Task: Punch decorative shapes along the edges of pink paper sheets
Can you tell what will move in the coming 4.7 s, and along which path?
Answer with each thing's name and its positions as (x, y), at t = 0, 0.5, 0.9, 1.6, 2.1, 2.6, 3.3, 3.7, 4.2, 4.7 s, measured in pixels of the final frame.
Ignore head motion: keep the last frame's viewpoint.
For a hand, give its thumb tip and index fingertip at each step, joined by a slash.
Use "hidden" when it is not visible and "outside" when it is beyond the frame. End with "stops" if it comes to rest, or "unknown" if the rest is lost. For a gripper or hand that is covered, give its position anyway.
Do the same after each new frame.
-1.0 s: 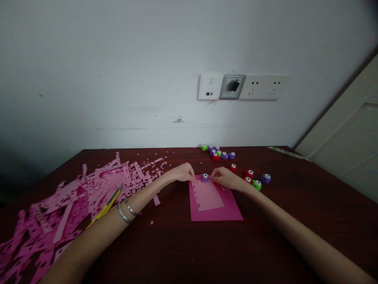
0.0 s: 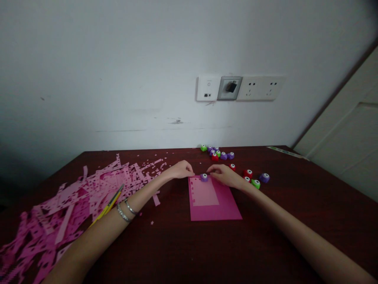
purple craft punch: (204, 177) (204, 178) (204, 178) (205, 178) (205, 179) (205, 178) (204, 178) (204, 178) (221, 161) (248, 162)
left hand: (195, 175)/(193, 177) (199, 189)/(195, 181) (200, 188)/(195, 178) (211, 177)/(200, 182) (210, 179)/(199, 180) (210, 176)/(197, 179) (212, 219)/(208, 195) stops
right hand: (212, 175)/(208, 174) (211, 179)/(204, 176) (211, 178)/(206, 173) (203, 178)/(214, 179) (201, 179)/(213, 183) (206, 176)/(215, 180) (208, 181)/(205, 172) (207, 181)/(203, 176) (221, 164)/(221, 161) (248, 164)/(250, 164)

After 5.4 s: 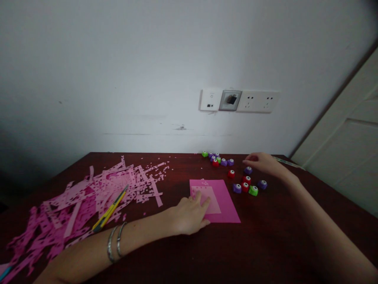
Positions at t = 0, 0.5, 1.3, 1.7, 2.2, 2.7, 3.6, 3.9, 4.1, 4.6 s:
green craft punch: (204, 154) (204, 154) (205, 153) (205, 155) (205, 169) (205, 178) (206, 179) stops
left hand: (211, 224)/(211, 199) (197, 177)/(194, 170) (206, 156)/(201, 158) (206, 156)/(201, 158) (205, 171)/(202, 173) (204, 182)/(201, 182) (204, 181)/(206, 180) (206, 183)/(206, 181) (205, 182)/(205, 178) (195, 189)/(194, 187)
right hand: (244, 162)/(246, 164) (214, 191)/(218, 196) (214, 189)/(217, 195) (214, 187)/(215, 192) (212, 171)/(209, 170) (213, 178)/(210, 181) (210, 182)/(208, 181) (211, 183)/(210, 181) (212, 183)/(211, 180) (214, 187)/(212, 187)

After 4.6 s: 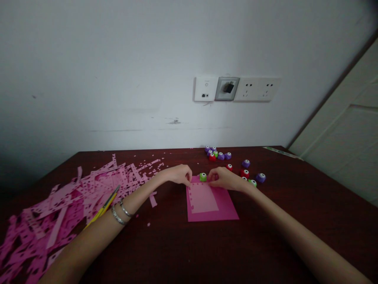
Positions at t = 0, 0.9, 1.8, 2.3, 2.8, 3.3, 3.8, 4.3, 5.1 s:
light pink paper sheet: (203, 198) (202, 197) (200, 192) stops
left hand: (191, 186)/(189, 185) (191, 184)/(188, 184) (189, 179)/(187, 181) (188, 178)/(187, 180) (192, 179)/(187, 178) (201, 166)/(192, 172) (208, 175)/(198, 177) (208, 177)/(198, 178) (208, 211)/(205, 191)
right hand: (211, 183)/(209, 183) (209, 181)/(209, 185) (207, 178)/(209, 183) (207, 178)/(210, 182) (207, 171)/(210, 172) (203, 171)/(211, 176) (205, 177)/(212, 178) (204, 178)/(212, 178) (206, 176)/(206, 171)

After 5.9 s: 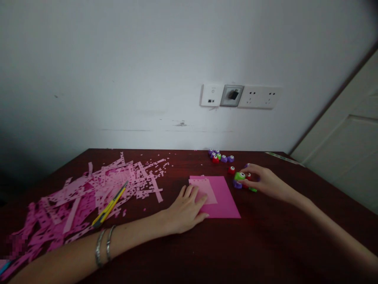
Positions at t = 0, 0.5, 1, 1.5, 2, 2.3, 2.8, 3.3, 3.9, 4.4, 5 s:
green craft punch: (239, 177) (261, 202) stops
red craft punch: (215, 159) (215, 159) (215, 159) (215, 159) (215, 159) (215, 159) (215, 159) (213, 156) (208, 170) (208, 175) (207, 177)
left hand: (209, 216)/(208, 197) (206, 212)/(207, 201) (209, 211)/(210, 197) (206, 155)/(208, 155) (210, 159)/(214, 159) (211, 158)/(214, 159) (212, 159)/(214, 160) (211, 160)/(212, 159) (207, 175)/(208, 170) (209, 203)/(208, 195) (206, 199)/(204, 194)
right hand: (241, 181)/(239, 176) (262, 205)/(259, 202) (258, 196)/(255, 190) (233, 172)/(231, 171) (219, 161)/(222, 161) (217, 161)/(220, 160) (214, 163)/(220, 161) (215, 160)/(217, 161) (212, 174)/(212, 176) (212, 177)/(210, 177) (213, 180)/(211, 176)

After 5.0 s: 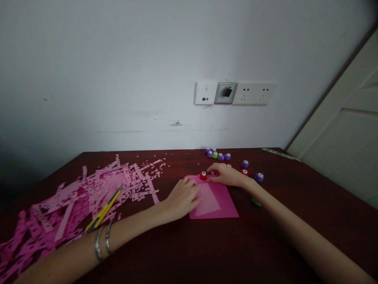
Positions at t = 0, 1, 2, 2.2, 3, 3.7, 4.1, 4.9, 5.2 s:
light pink paper sheet: (204, 197) (206, 193) (214, 194) (215, 194) (214, 192) (213, 191) (212, 189) stops
left hand: (202, 199)/(201, 194) (199, 185)/(197, 185) (202, 180)/(201, 182) (200, 181)/(201, 182) (200, 180)/(199, 182) (199, 180)/(199, 182) (200, 177)/(199, 180) stops
right hand: (209, 179)/(207, 175) (213, 183)/(215, 186) (214, 181)/(211, 183) (213, 180)/(211, 183) (213, 180)/(211, 183) (213, 179)/(211, 182) (213, 177)/(211, 179) stops

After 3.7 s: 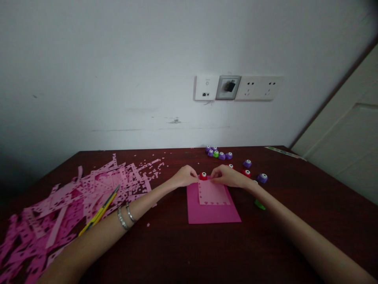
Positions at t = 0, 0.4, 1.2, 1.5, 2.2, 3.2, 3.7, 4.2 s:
left hand: (199, 181)/(199, 183) (200, 178)/(199, 181) (199, 176)/(197, 179) (198, 176)/(197, 179) (201, 163)/(196, 170) (209, 175)/(199, 179) (209, 174)/(197, 178) (207, 189)/(203, 184)
right hand: (214, 181)/(212, 183) (213, 178)/(212, 180) (212, 175)/(210, 178) (213, 175)/(210, 177) (203, 171)/(211, 177) (201, 177)/(211, 180) (204, 176)/(211, 181) (205, 170)/(211, 176)

